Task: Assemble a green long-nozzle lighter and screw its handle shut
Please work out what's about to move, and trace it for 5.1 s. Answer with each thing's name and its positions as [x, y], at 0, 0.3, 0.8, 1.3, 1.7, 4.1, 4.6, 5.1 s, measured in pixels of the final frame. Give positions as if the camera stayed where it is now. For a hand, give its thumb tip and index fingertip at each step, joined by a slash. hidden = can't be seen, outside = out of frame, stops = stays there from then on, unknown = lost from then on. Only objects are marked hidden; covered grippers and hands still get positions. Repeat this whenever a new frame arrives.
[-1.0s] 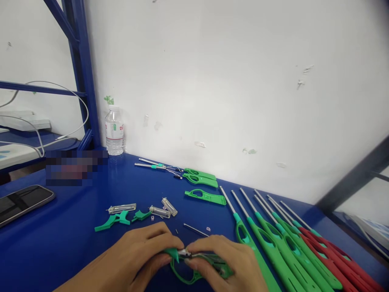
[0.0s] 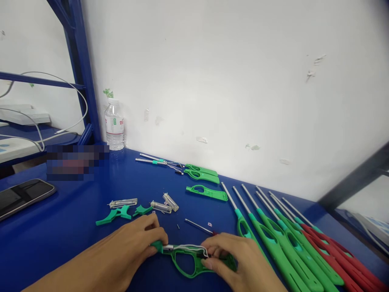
metal lighter nozzle with teal collar and wires: [159, 246] [159, 243] [160, 244] [161, 242] [161, 244] [150, 254] [150, 253] [108, 252]
small teal lighter trigger: [142, 210] [142, 210] [142, 210] [142, 210] [142, 210] [143, 209] [154, 213] [169, 232]
right hand: [206, 260]/[196, 255] [205, 247]/[196, 241] [205, 257]/[202, 255] [209, 248]/[206, 251] [211, 244]/[206, 253] [201, 279]/[205, 275] [203, 271]/[203, 275] [204, 272]/[205, 275]

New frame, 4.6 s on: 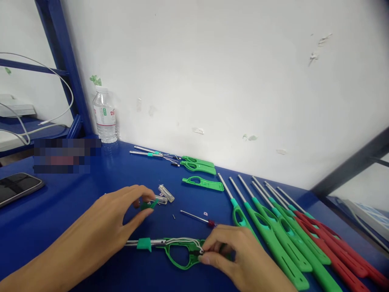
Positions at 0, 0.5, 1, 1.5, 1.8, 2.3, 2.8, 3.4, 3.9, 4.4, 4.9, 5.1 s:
metal lighter nozzle with teal collar and wires: [145, 243] [100, 244] [107, 243] [115, 243] [117, 244] [117, 245] [118, 245] [117, 245] [116, 243] [120, 240] stops
small teal lighter trigger: [148, 205] [164, 223] [184, 245] [188, 251] [190, 252] [190, 253] [190, 253] [192, 253] [191, 252] stops
left hand: [151, 205]/[153, 199] [181, 228]/[181, 238] [151, 243]/[184, 243] [154, 240]/[183, 244] [165, 236]/[186, 248] [173, 239]/[184, 252] [170, 237]/[186, 251] [170, 238]/[186, 252] [156, 238]/[188, 245] [155, 238]/[190, 243] [156, 235]/[190, 239] [156, 236]/[187, 242]
right hand: [198, 258]/[198, 261] [198, 258]/[199, 261] [198, 260]/[199, 260] [199, 260]/[201, 261] [198, 262]/[200, 263] [199, 260]/[203, 264] [198, 260]/[203, 266] [200, 259]/[205, 265] [198, 261]/[203, 265] [198, 259]/[203, 265] [199, 258]/[205, 265] [199, 261]/[206, 267]

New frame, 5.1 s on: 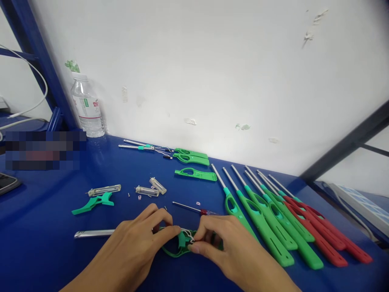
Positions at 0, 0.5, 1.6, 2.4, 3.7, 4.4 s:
left hand: [146, 228]/[178, 232] [146, 231]/[180, 233] [170, 239]/[182, 245] [169, 238]/[181, 247] [169, 241]/[179, 244] [169, 238]/[177, 246]

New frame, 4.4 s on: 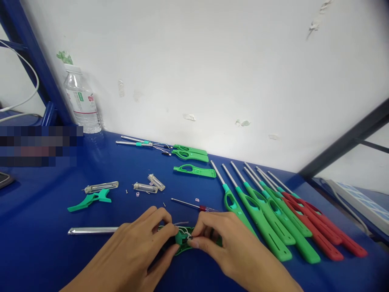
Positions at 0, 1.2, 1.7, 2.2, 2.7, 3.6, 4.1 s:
right hand: [191, 242]/[196, 250] [187, 242]/[191, 249] [185, 249]/[197, 244] [188, 248]/[196, 245] [190, 248]/[189, 237] [189, 252]/[190, 239] [188, 253]/[189, 242]

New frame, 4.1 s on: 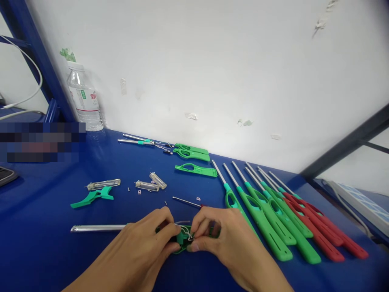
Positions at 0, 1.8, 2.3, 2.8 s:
metal lighter nozzle with teal collar and wires: [117, 228] [156, 229] [158, 229] [161, 229]
left hand: [167, 234]/[179, 243] [148, 219]/[149, 238] [154, 220]/[152, 237] [154, 218]/[160, 236]

